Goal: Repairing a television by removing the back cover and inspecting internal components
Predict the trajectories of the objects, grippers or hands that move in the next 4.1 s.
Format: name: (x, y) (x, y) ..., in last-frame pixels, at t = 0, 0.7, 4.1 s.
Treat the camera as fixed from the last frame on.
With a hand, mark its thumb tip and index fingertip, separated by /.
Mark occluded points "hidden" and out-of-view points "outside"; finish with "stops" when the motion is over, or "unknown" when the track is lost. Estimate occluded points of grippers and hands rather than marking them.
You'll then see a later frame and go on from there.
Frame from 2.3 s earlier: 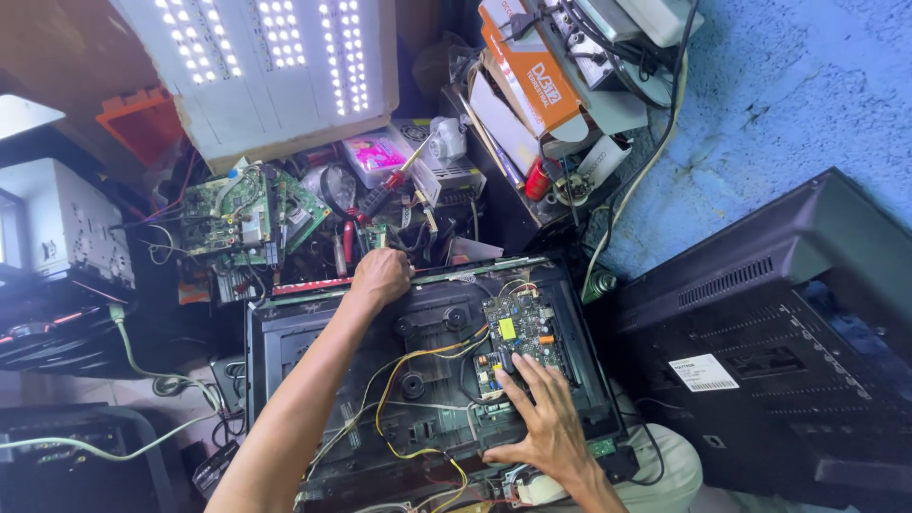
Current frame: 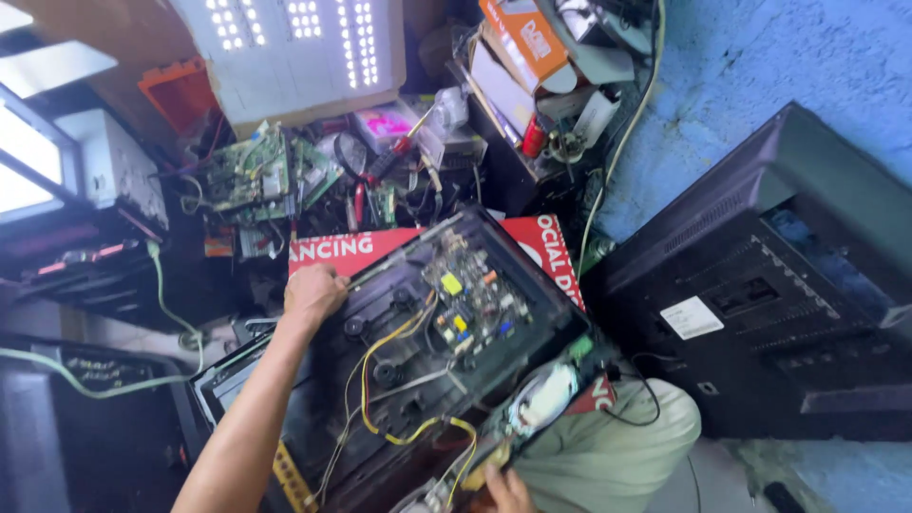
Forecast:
open flat-screen television with exposed electronics: (413, 373) (426, 368) (443, 359)
left hand: (342, 280)/(331, 287) (316, 319)/(306, 328) (303, 440)/(308, 441)
right hand: (491, 472)/(482, 461) (538, 407)/(529, 401) (621, 378)/(634, 352)

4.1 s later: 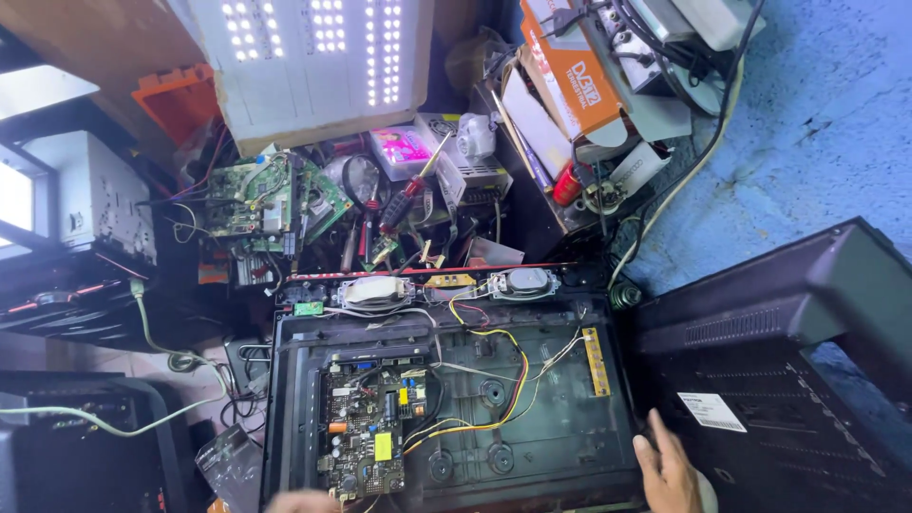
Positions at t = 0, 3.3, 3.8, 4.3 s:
right hand: (640, 442)/(655, 413) (654, 487)/(650, 470) (660, 501)/(654, 482) (665, 470)/(649, 455)

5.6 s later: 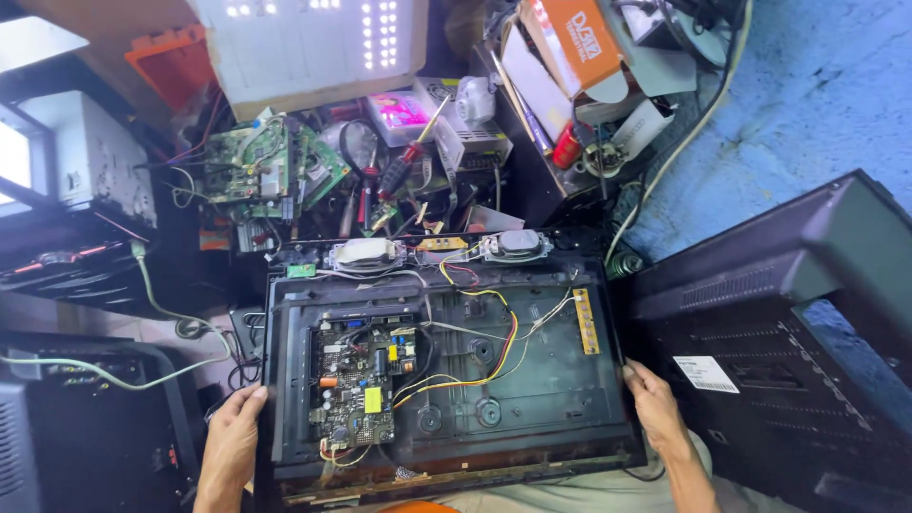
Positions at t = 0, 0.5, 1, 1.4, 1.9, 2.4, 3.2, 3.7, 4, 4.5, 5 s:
small green circuit board: (382, 217) (382, 217) (382, 217) (382, 217) (382, 217) (382, 217) (394, 206) (402, 200) (427, 199) (427, 213) (394, 212)
left hand: (260, 393)/(268, 387) (258, 393)/(270, 388) (254, 393)/(264, 387) (260, 389)/(276, 389) (258, 388)/(278, 394) (251, 360)/(248, 352) (386, 194)/(393, 184) (410, 203)/(407, 177) (430, 211)/(431, 192) (418, 210)/(424, 207) (393, 215)/(393, 224)
right hand: (629, 377)/(624, 362) (627, 380)/(622, 362) (621, 376)/(617, 360) (625, 368)/(613, 357) (626, 372)/(611, 368) (633, 369)/(634, 358) (730, 417)/(735, 403) (425, 217)/(426, 198) (435, 215)/(428, 180) (435, 215)/(434, 207) (421, 220)/(424, 223)

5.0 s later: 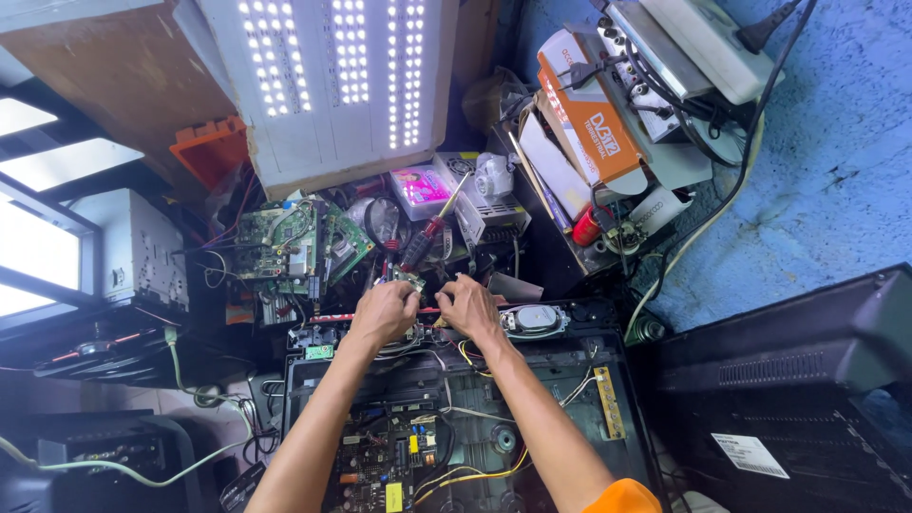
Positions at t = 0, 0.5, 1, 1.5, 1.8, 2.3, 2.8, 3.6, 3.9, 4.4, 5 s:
left hand: (415, 295)/(414, 302) (415, 296)/(412, 307) (393, 296)/(387, 300) (407, 299)/(405, 312) (403, 292)/(401, 309) (403, 279)/(395, 293) (289, 369)/(284, 368) (341, 327)/(349, 322) (334, 327)/(345, 325) (333, 322)/(346, 318) (446, 434)/(440, 404)
right hand: (441, 295)/(443, 297) (429, 316)/(430, 310) (428, 305)/(431, 310) (427, 297)/(434, 291) (423, 312)/(431, 313) (434, 310)/(429, 307) (439, 320)/(434, 307) (435, 314)/(431, 312) (433, 312)/(430, 314) (437, 313)/(434, 314) (571, 397)/(567, 375)

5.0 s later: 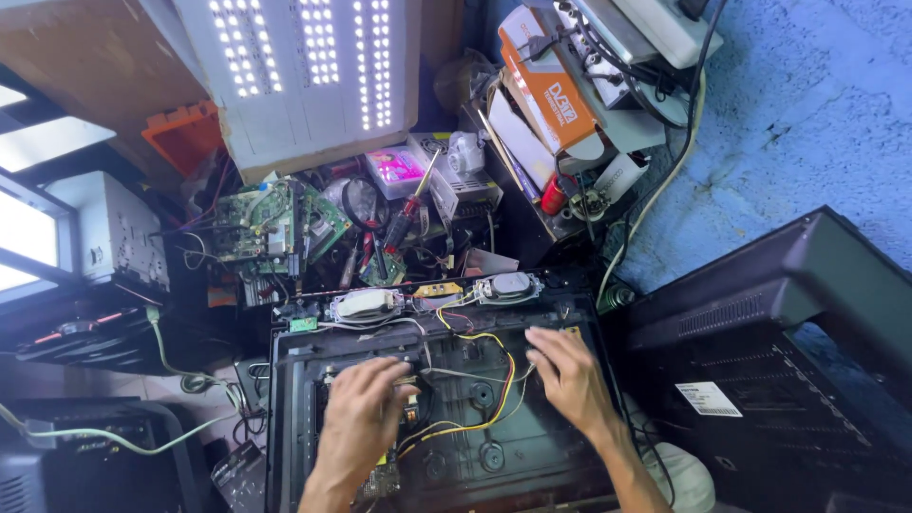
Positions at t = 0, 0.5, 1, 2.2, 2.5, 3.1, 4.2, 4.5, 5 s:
left hand: (414, 396)/(408, 369) (484, 436)/(472, 420) (482, 429)/(467, 410) stops
right hand: (531, 355)/(527, 335) (639, 437)/(643, 416) (581, 441)/(583, 416) (574, 416)/(586, 383) (577, 416)/(585, 388) stops

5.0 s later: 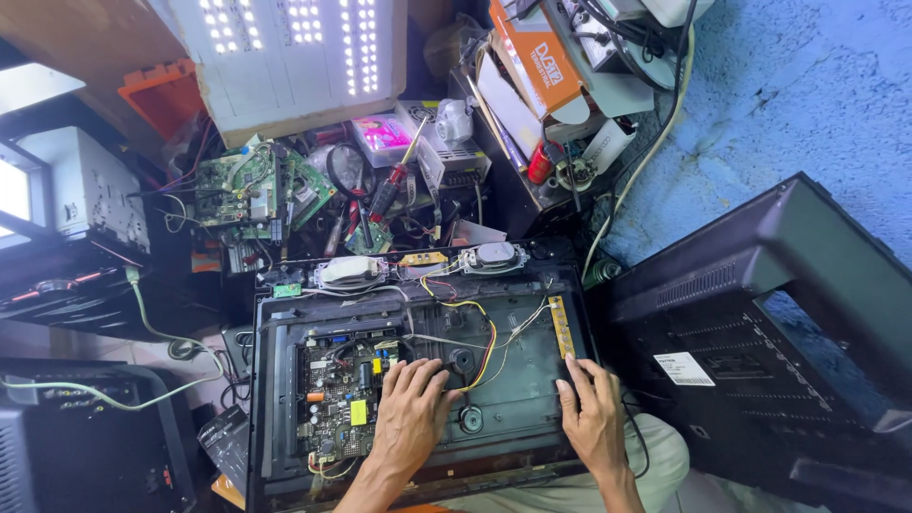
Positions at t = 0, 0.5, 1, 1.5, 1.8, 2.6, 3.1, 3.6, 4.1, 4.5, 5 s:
left hand: (459, 392)/(447, 375) (458, 393)/(447, 375) (457, 391)/(447, 374) (458, 392)/(446, 375) (457, 392)/(445, 376) (458, 391)/(446, 376) (462, 392)/(451, 375) (472, 394)/(452, 371) (476, 362)/(458, 351) (495, 238)/(492, 221) (507, 123)/(499, 139)

